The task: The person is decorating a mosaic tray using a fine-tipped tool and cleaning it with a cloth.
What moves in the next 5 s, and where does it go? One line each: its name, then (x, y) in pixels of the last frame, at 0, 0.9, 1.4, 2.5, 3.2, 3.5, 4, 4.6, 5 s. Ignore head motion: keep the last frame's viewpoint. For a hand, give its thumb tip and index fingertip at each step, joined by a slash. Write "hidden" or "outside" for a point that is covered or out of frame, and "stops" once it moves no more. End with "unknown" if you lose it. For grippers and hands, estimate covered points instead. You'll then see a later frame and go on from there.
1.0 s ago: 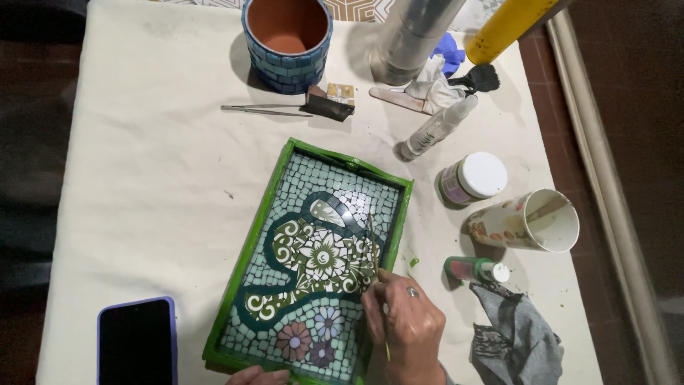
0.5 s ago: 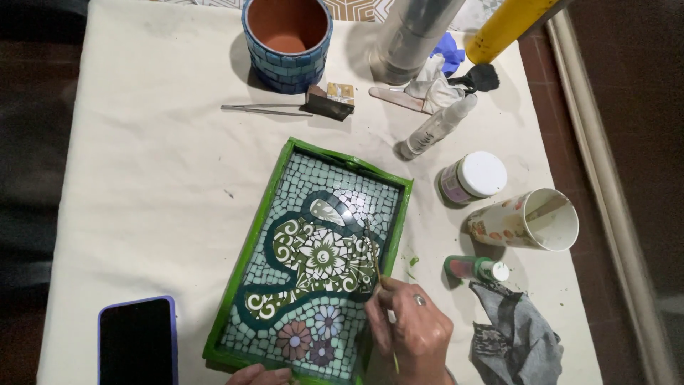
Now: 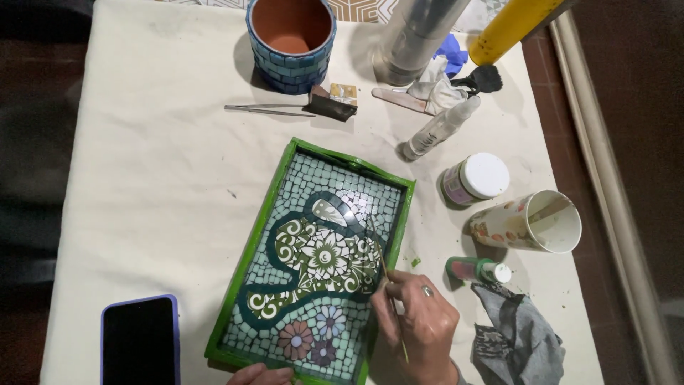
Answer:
thin paintbrush: (389, 289) (382, 286) (379, 284) (375, 261) stops
right hand: (379, 287)/(386, 296) (371, 293)/(382, 300) (371, 287)/(381, 301) (368, 264)/(375, 267) (367, 267)/(375, 266) (363, 269)/(373, 268) (366, 268)/(374, 266) (366, 269)/(374, 268) (367, 274)/(376, 277)

